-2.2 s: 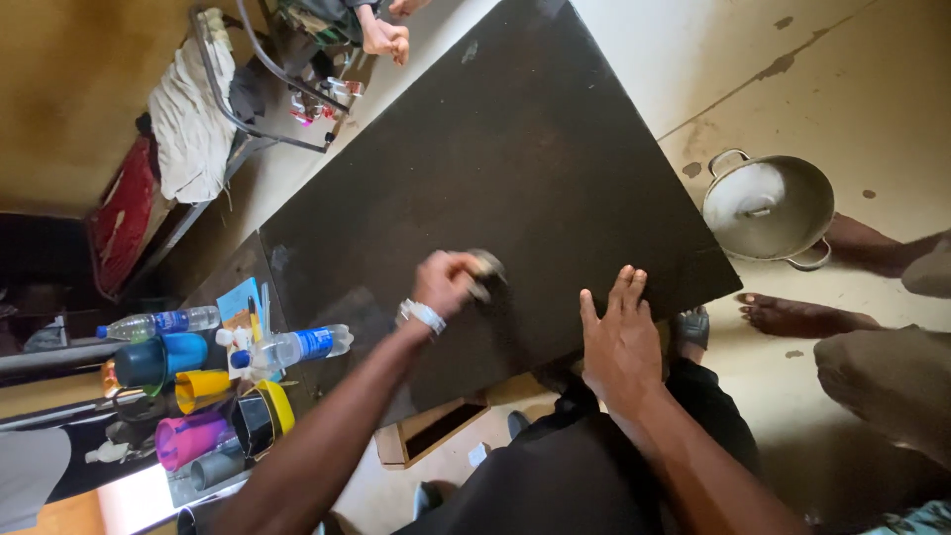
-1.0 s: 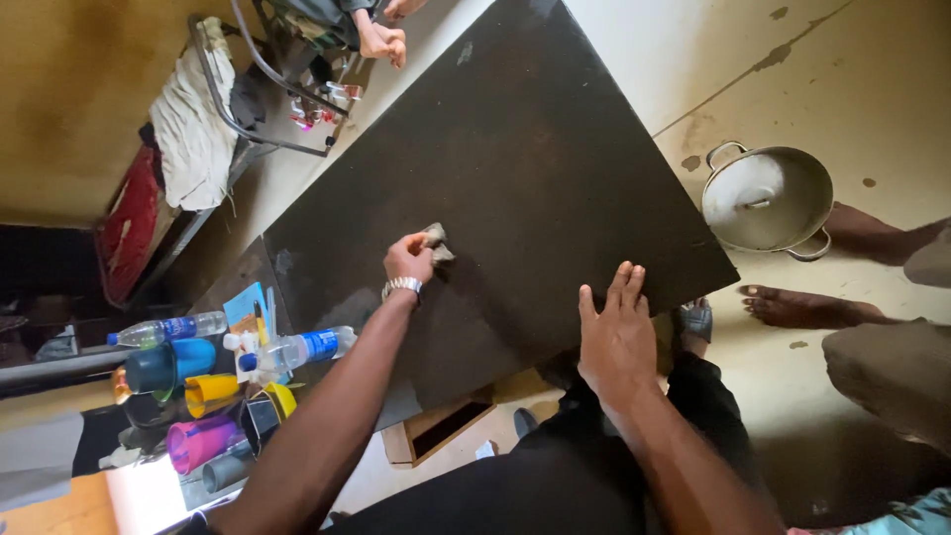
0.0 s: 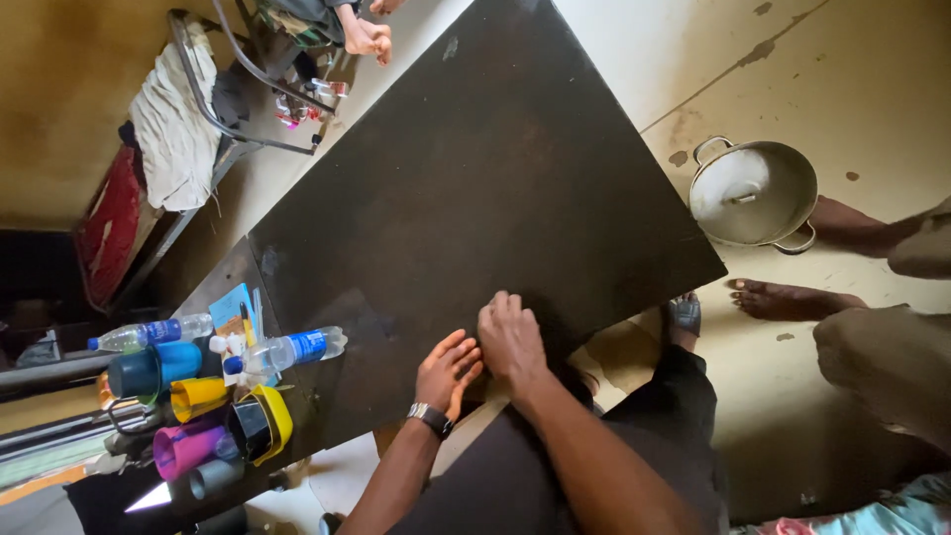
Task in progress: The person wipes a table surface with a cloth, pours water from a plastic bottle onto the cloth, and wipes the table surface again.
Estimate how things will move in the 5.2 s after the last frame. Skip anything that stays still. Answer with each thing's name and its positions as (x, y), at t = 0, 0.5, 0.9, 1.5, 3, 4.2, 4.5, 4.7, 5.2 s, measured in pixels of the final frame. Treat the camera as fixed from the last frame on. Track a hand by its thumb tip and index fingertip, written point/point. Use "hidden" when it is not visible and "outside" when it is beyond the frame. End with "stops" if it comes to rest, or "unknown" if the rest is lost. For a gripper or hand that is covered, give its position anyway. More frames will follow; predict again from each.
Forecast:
small grey cloth: (526, 299) (534, 275) (511, 286) (482, 298) (419, 312) (388, 311) (401, 298) (403, 299) (409, 299)
clear water bottle with bright blue label: (288, 352) (288, 352) (288, 352) (288, 352) (288, 352) (314, 375) (347, 365) (357, 369) (362, 368)
left hand: (459, 347)/(461, 334) (444, 367)/(448, 356) (434, 351)/(438, 340) (435, 353)/(433, 339) (445, 329)/(445, 325) (418, 328)/(416, 312) (360, 393)/(340, 362) (362, 398)/(350, 372) (359, 394)/(354, 369)
right hand: (493, 327)/(493, 315) (538, 300)/(533, 282) (472, 340)/(472, 335) (485, 325)/(479, 310) (448, 368)/(445, 364) (415, 331)/(403, 326) (410, 295)/(398, 289) (417, 297)/(403, 290) (416, 293)/(407, 290)

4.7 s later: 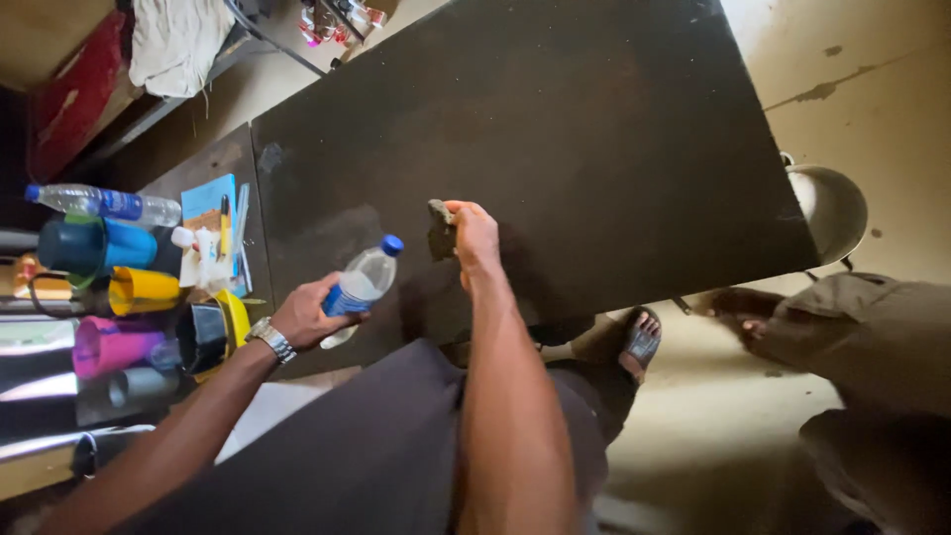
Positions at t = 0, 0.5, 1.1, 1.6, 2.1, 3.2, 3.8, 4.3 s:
small grey cloth: (441, 217) (445, 221) (446, 221) (444, 225) (427, 237) (429, 241) (421, 236) (416, 243)
clear water bottle with bright blue label: (361, 287) (367, 286) (368, 288) (370, 294) (334, 259) (355, 170) (365, 144) (365, 144)
left hand: (366, 318)/(354, 288) (363, 312)/(361, 286) (359, 310)/(359, 292) (364, 316)/(364, 288) (354, 289)/(350, 259) (392, 186)/(372, 176) (394, 228)/(391, 220) (407, 252)/(407, 236)
right hand: (458, 218)/(442, 207) (455, 215)/(446, 210) (455, 213)/(447, 211) (452, 220)/(445, 216) (434, 229)/(427, 225) (435, 232)/(427, 231) (428, 224)/(420, 234) (467, 244)/(473, 245)

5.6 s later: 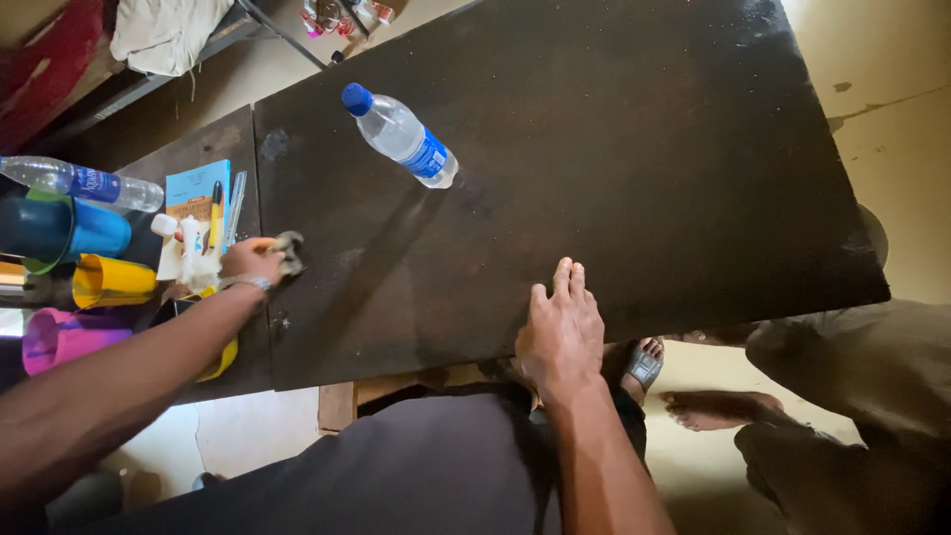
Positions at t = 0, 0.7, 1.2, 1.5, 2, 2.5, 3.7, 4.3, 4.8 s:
small grey cloth: (288, 253) (298, 259) (282, 245) (280, 287) (274, 248) (285, 333) (325, 355) (446, 345) (357, 352)
left hand: (284, 252)/(277, 243) (291, 260)/(279, 251) (276, 248)/(277, 240) (275, 290)/(274, 284) (268, 250)/(270, 243) (279, 337)/(279, 329) (315, 359)/(317, 349) (425, 355)/(431, 346) (347, 360)/(349, 350)
right hand: (535, 326)/(543, 297) (537, 331)/(546, 302) (539, 333)/(543, 303) (534, 331)/(544, 304) (536, 330)/(544, 299) (534, 335)/(544, 307) (538, 331)/(544, 299) (553, 337)/(548, 306) (558, 339)/(550, 306)

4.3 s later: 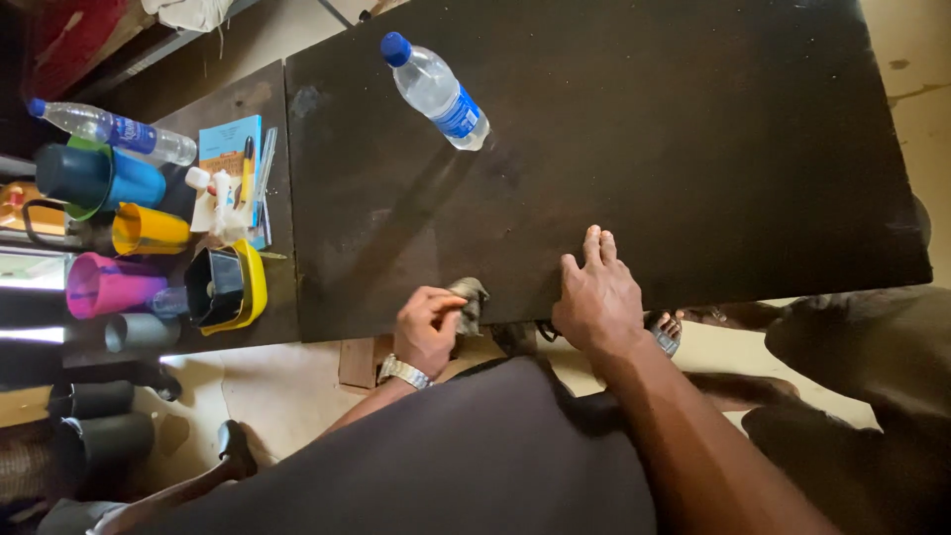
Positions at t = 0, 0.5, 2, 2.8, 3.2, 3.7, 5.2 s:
small grey cloth: (468, 303) (380, 306) (433, 210) (400, 225) (363, 225) (347, 236) (337, 285)
left hand: (447, 311)/(454, 303) (371, 313)/(373, 304) (424, 211)/(428, 208) (391, 235)/(393, 225) (361, 233)/(362, 223) (340, 243)/(343, 233) (325, 296)/(329, 284)

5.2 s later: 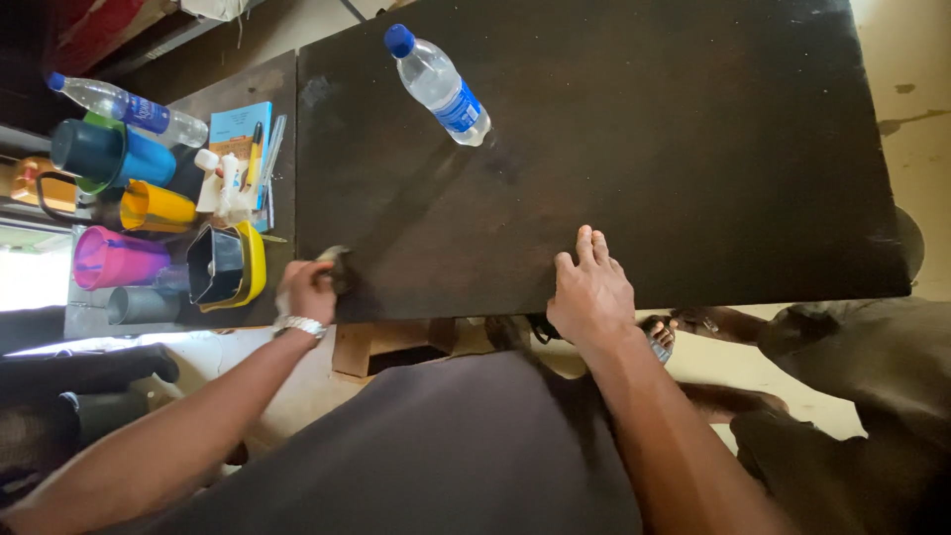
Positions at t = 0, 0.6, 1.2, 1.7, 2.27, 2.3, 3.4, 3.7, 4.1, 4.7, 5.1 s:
small grey cloth: (336, 269) (456, 255) (318, 293) (305, 295) (298, 299) (296, 301) (307, 257) (308, 207) (446, 202) (459, 184) (443, 179)
left hand: (323, 278)/(328, 267) (444, 263)/(452, 252) (313, 304)/(316, 293) (299, 310)/(302, 298) (290, 308)/(295, 298) (289, 311)/(294, 302) (301, 258)/(301, 254) (300, 203)/(301, 199) (431, 207)/(439, 197) (448, 190)/(456, 180) (434, 186)/(442, 174)

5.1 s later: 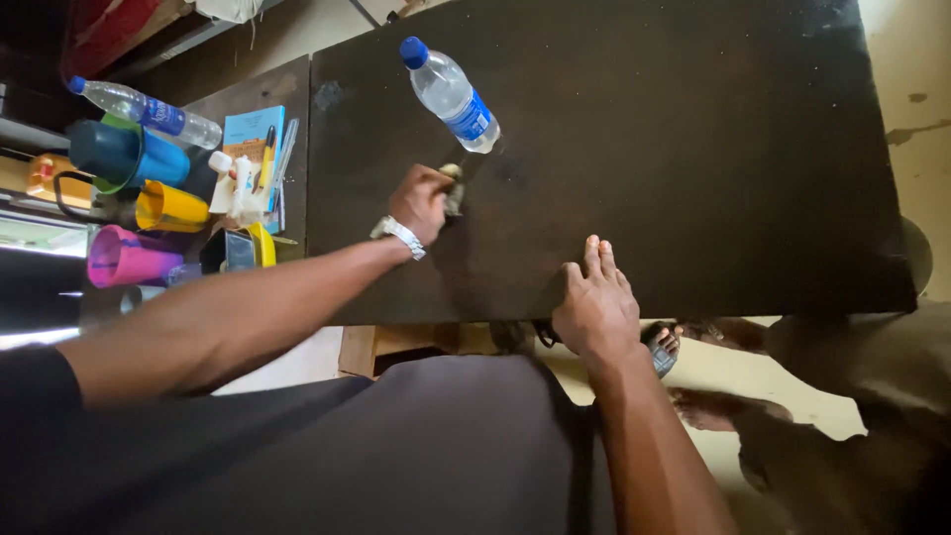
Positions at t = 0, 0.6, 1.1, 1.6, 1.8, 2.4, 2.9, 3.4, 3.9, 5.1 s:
small grey cloth: (452, 189) (505, 185) (519, 209) (591, 236) (534, 192) (555, 194) (586, 230) (468, 222) (434, 278) (357, 294)
left hand: (444, 195)/(451, 183) (498, 192)/(508, 180) (500, 217)/(514, 206) (563, 246)/(582, 231) (517, 203)/(530, 193) (545, 201)/(553, 192) (568, 246)/(583, 236) (463, 230)/(467, 223) (424, 284)/(426, 275) (353, 301)/(353, 292)
right hand: (573, 302)/(572, 271) (571, 303)/(576, 272) (593, 287)/(585, 247) (635, 291)/(670, 241) (646, 316)/(676, 258) stops

